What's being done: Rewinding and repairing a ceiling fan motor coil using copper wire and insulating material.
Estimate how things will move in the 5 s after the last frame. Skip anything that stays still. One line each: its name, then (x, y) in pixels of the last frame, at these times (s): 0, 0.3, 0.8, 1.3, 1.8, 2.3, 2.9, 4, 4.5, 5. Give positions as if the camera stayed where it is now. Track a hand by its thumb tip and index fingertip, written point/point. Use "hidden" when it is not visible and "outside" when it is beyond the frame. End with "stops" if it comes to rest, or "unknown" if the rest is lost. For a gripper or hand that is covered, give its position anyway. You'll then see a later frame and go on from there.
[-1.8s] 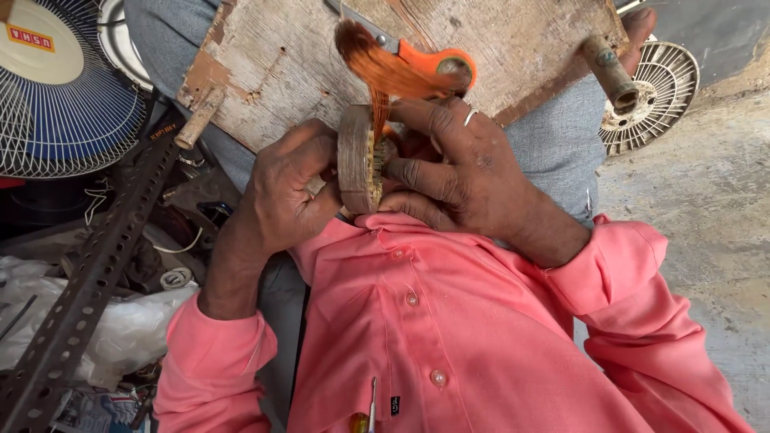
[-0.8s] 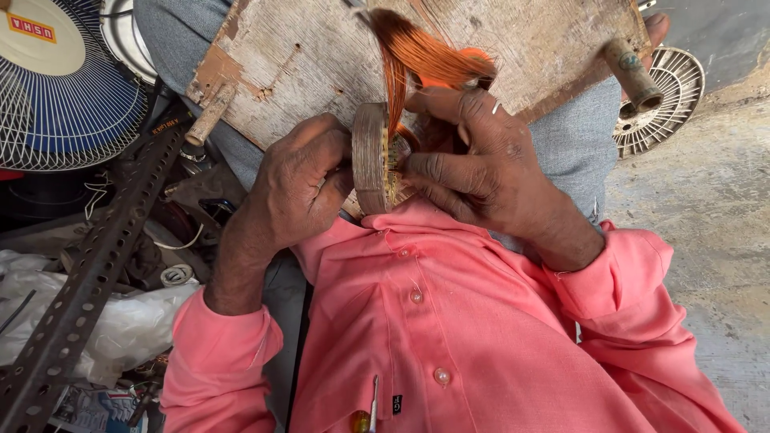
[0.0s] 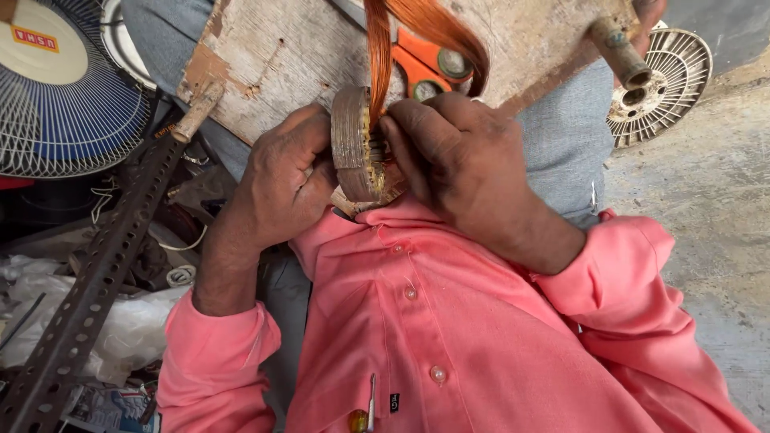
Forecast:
round metal motor stator: (357, 144) (352, 138) (362, 144) (356, 145) (356, 149) (355, 153) (360, 164) (363, 148) (360, 154) (356, 150)
copper wire coil: (423, 30) (408, 35) (408, 38) (406, 21) (406, 35) (409, 61) (419, 130) (414, 37) (404, 72) (403, 45)
left hand: (327, 159)/(338, 142) (327, 154)/(342, 135) (324, 158)/(338, 140) (351, 166)/(340, 142) (334, 163)/(337, 140) (356, 181)/(362, 158) (350, 180)/(345, 161) (378, 197)/(376, 164) (381, 197)/(360, 156) (386, 203)/(363, 153)
right hand: (390, 127)/(395, 111) (384, 117)/(387, 104) (417, 168)/(396, 137) (415, 175)/(389, 154) (416, 182)/(386, 159) (419, 188)/(389, 160) (423, 173)/(380, 154) (421, 174)/(395, 152) (426, 174)/(395, 162) (423, 172)/(389, 155)

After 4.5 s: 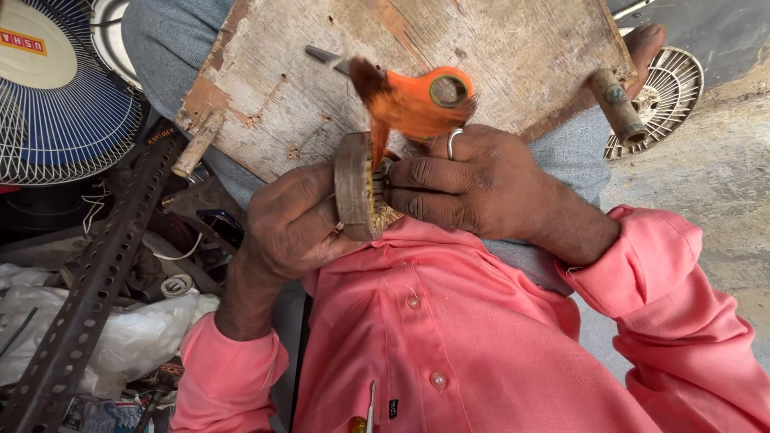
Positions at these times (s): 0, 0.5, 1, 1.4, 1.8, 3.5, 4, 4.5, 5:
copper wire coil: (403, 106) (403, 80) (398, 87) (399, 85) (396, 102) (414, 124) (420, 125) stops
left hand: (380, 227)/(360, 189) (385, 233)/(362, 186) (385, 220)/(361, 188) (383, 222)/(361, 192) (379, 230)/(352, 203) (362, 243)/(344, 218) (364, 241)/(344, 217) (367, 239)/(345, 217) (371, 243)/(351, 221)
right hand: (425, 206)/(394, 194) (422, 204)/(389, 189) (422, 206)/(392, 190) (409, 205)/(394, 193) (418, 214)/(398, 197) outside unknown

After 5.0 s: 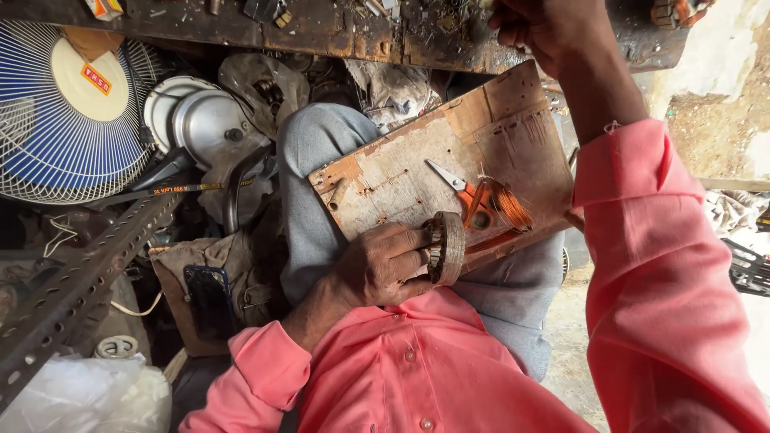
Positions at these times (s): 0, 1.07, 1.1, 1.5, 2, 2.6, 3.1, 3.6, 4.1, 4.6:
copper wire coil: (505, 212) (485, 197) (481, 201) (502, 207) (506, 199) (506, 200) (490, 194) (496, 176) (512, 249) (512, 249)
yellowish insulation strip: hidden hidden hidden hidden hidden hidden (513, 121) (459, 254) (460, 265) (445, 279)
left hand: (432, 288)/(432, 265) (434, 286)/(427, 269) (434, 287)/(426, 269) (430, 290)/(429, 270) (422, 278)/(419, 258) (424, 276)/(422, 253) (429, 280)/(418, 267) (431, 275)/(438, 253) (446, 272)/(450, 262) (442, 306)/(450, 274)
right hand: outside (520, 255)/(508, 232) (522, 241)/(506, 218) outside outside outside (532, 112)/(516, 138) (484, 258)/(466, 249) (486, 268)/(461, 257) (463, 271)/(453, 259)

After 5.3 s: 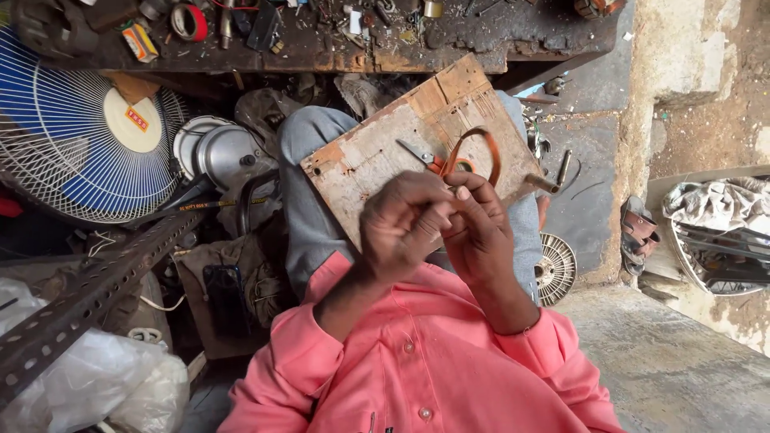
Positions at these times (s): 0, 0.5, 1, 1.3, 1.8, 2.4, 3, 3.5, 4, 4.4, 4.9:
orange-handled scissors: (438, 165) (438, 165) (442, 164) (453, 160) (524, 121) (478, 254) (464, 241) (460, 237) (497, 302) (476, 116) (505, 129)
yellowish insulation strip: (452, 192) (461, 202) (462, 198) (462, 195) (464, 189) (472, 193) (465, 195) stops
left hand: (442, 207)/(442, 196) (459, 205)/(461, 196) (457, 223)/(460, 216) (451, 200)/(442, 173) (451, 191)/(439, 164) (457, 197)/(441, 161) (450, 197)/(432, 160) (451, 198)/(446, 158) (439, 183)/(434, 160) (446, 192)/(444, 177) (452, 199)/(449, 168)
right hand: (466, 196)/(453, 180) (466, 211)/(444, 196) (475, 162)/(470, 144) (459, 186)/(452, 161) (525, 133)/(530, 106) (474, 286)/(473, 233) (466, 269)/(460, 223) (460, 264)/(457, 217) (503, 302)/(488, 264) (491, 145)/(497, 141) (478, 210)/(485, 184)

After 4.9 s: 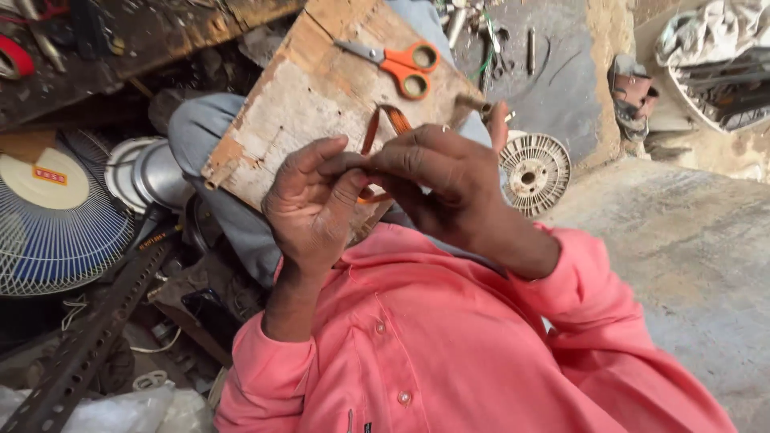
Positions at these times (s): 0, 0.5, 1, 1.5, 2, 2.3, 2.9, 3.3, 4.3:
round metal motor stator: hidden hidden hidden hidden hidden hidden hidden (354, 225) (345, 208)
copper wire coil: (387, 126) (387, 126) (387, 126) (387, 126) (387, 126) (387, 126) (387, 126) (390, 136) (386, 144)
yellowish insulation strip: (365, 162) (373, 136) (382, 112) (389, 89) stops
left hand: (358, 176)/(339, 143) (357, 181)/(352, 165) (385, 207)/(387, 201) (375, 214)/(376, 198) (354, 200)/(347, 188) (356, 207)/(349, 195) (342, 199)/(337, 149) (338, 161)/(324, 128) (337, 171)/(318, 137)
right hand: (382, 185)/(371, 156) (410, 61)/(402, 37) (395, 200)/(383, 178) (393, 209)/(384, 164) (389, 221)/(385, 193) (388, 230)/(385, 206) (397, 236)/(396, 228) (362, 220)/(352, 198) (348, 220)/(349, 202)

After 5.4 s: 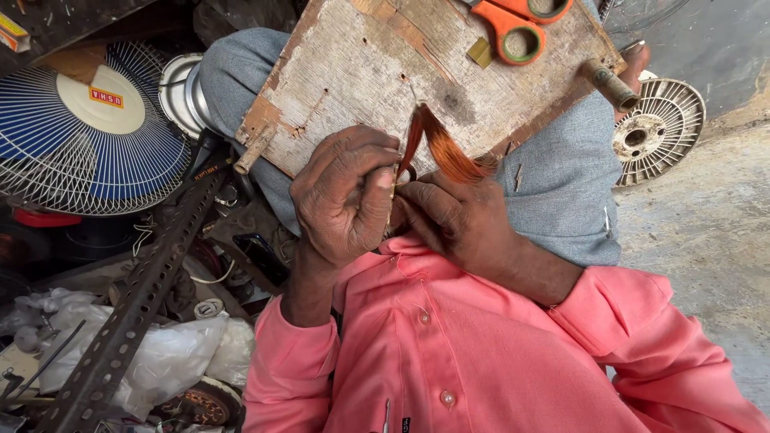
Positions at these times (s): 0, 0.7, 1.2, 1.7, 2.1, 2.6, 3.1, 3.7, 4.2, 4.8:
round metal motor stator: (393, 204) (384, 199) (386, 204) (385, 201) (379, 200) (388, 205) (385, 192) (381, 205) (386, 209) (377, 202)
copper wire coil: (436, 142) (406, 148) (404, 153) (403, 153) (368, 145) (408, 148) (424, 154) (414, 142) (431, 153) (375, 160)
left hand: (390, 165)/(388, 154) (373, 164)/(374, 148) (379, 166)/(375, 151) (377, 166)/(375, 152) (365, 165)/(366, 142) (379, 165)/(374, 153) (385, 173)/(380, 159) (370, 170)/(370, 159) (381, 177)/(377, 164) (357, 167)/(358, 149)
right hand: (406, 216)/(403, 190) (417, 211)/(404, 182) (416, 211)/(400, 179) (408, 202)/(403, 181) (407, 218)/(398, 175) (414, 214)/(402, 185) (413, 216)/(399, 186) (407, 207)/(404, 196) (401, 203)/(408, 191) (420, 239)/(402, 202)

